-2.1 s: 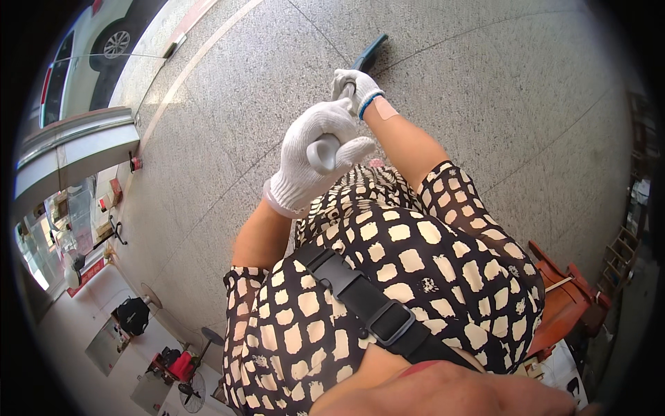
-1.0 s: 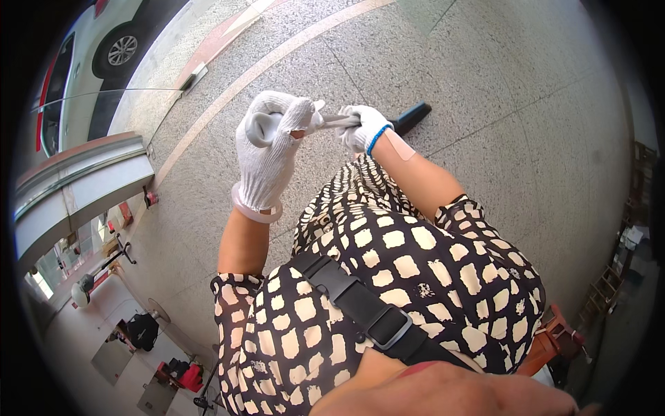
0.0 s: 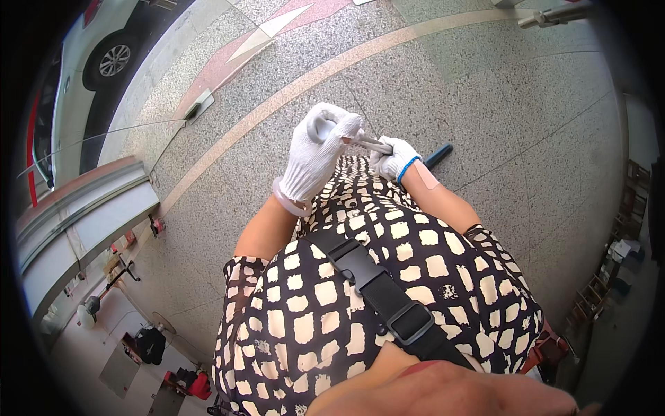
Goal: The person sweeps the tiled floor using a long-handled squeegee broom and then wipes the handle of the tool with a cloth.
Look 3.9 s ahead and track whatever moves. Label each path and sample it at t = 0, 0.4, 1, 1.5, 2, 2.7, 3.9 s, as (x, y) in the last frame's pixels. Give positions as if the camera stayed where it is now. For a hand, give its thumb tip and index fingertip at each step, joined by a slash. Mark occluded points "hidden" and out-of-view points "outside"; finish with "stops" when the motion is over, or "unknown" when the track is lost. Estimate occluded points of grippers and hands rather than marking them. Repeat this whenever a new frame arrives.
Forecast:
long-handled broom with blue head: (381, 148) (312, 48) outside outside outside (225, 60) (203, 285)
left hand: (355, 119)/(351, 122) (269, 7)/(270, 13) outside outside outside (136, 112)/(145, 111) (213, 280)/(212, 279)
right hand: (382, 137)/(382, 141) (329, 53)/(330, 55) outside outside outside (251, 43)/(251, 41) (197, 266)/(200, 267)

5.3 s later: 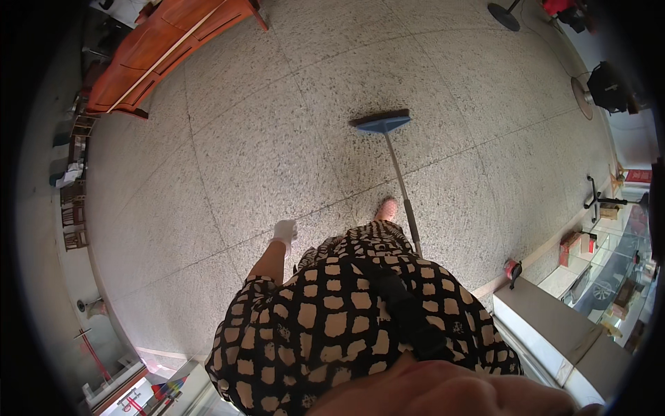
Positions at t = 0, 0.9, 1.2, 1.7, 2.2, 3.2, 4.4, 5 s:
long-handled broom with blue head: (404, 194) (387, 72) (386, 90) outside (373, 15) outside outside outside
left hand: (295, 221)/(296, 224) (276, 117)/(278, 119) (271, 129)/(272, 132) (279, 48)/(280, 52) (279, 67)/(277, 71) outside/(274, 1) outside outside
right hand: (421, 265)/(426, 267) (408, 132)/(413, 137) (416, 156)/(421, 165) (378, 24)/(382, 24) (392, 39)/(395, 45) outside outside outside

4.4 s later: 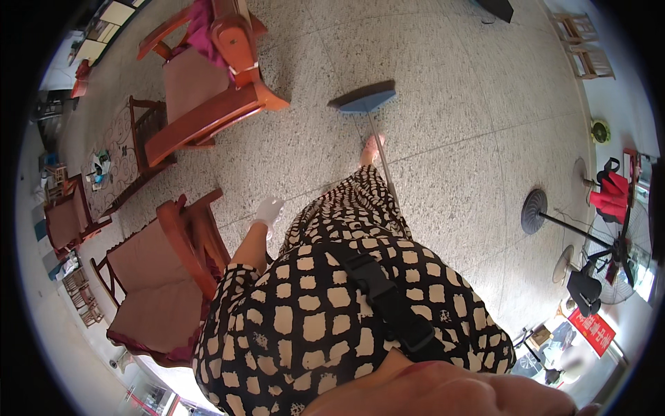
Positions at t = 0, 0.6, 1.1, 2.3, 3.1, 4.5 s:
long-handled broom with blue head: (386, 166) (392, 52) (398, 53) outside outside hidden
left hand: (280, 202)/(279, 205) (319, 104)/(313, 107) (302, 134)/(302, 133) outside outside unknown
right hand: (415, 249)/(420, 253) (424, 119)/(427, 122) (442, 110)/(449, 120) outside/(471, 1) outside outside

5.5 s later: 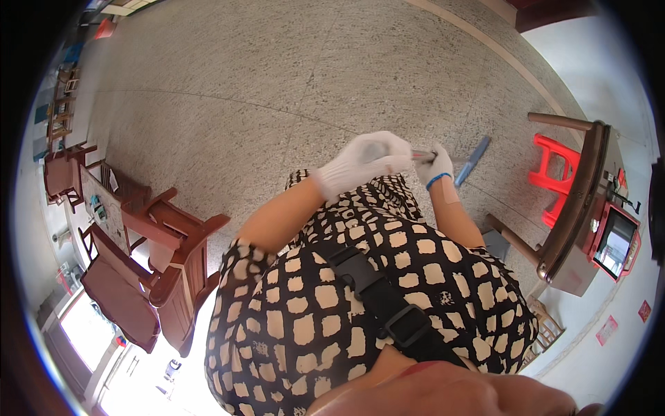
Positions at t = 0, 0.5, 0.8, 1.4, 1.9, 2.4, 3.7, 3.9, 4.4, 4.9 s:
long-handled broom with blue head: (428, 157) (402, 108) (284, 56) outside (465, 38) outside outside outside outside outside
left hand: (401, 163)/(403, 161) (382, 95)/(383, 94) (226, 59)/(233, 65) outside (455, 6)/(451, 4) outside outside outside unknown
right hand: (433, 142)/(434, 150) (403, 107)/(402, 109) (288, 60)/(289, 65) (320, 9)/(324, 12) (457, 49)/(459, 51) outside outside outside outside outside

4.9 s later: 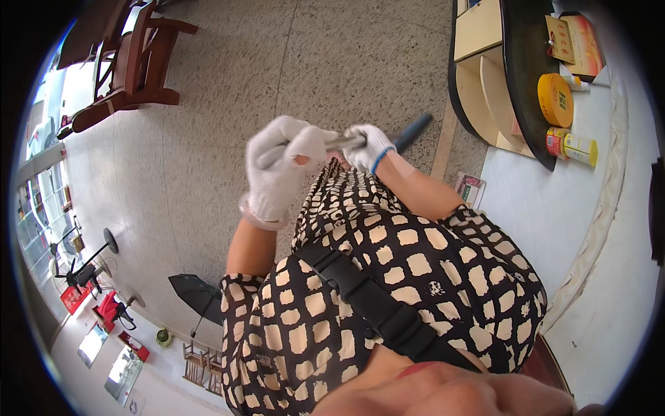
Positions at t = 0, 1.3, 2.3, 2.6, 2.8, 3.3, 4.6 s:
long-handled broom with blue head: (351, 142) outside (312, 83) outside outside outside outside
left hand: (310, 134)/(307, 149) outside (368, 6)/(335, 5) outside outside unknown
right hand: (351, 133)/(357, 133) outside (300, 120)/(306, 117) outside outside outside outside

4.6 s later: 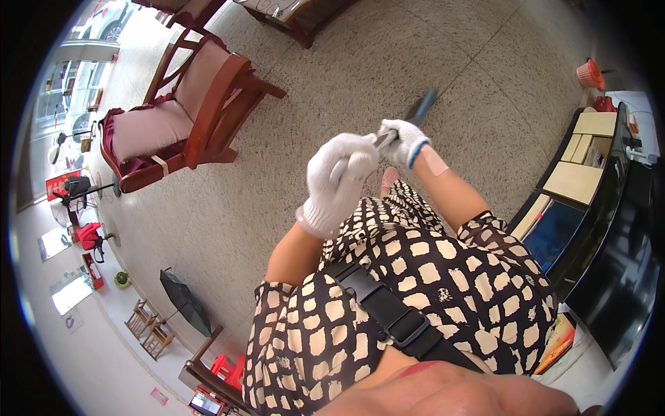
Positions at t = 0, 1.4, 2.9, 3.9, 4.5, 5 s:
long-handled broom with blue head: (384, 139) (457, 102) (516, 148) (533, 31) outside (523, 3)
left hand: (365, 154)/(370, 154) (481, 49)/(480, 52) (560, 109)/(551, 112) outside unknown
right hand: (385, 120)/(387, 125) (445, 120)/(448, 124) (491, 170)/(493, 169) (515, 37)/(513, 37) outside (481, 14)/(484, 16)

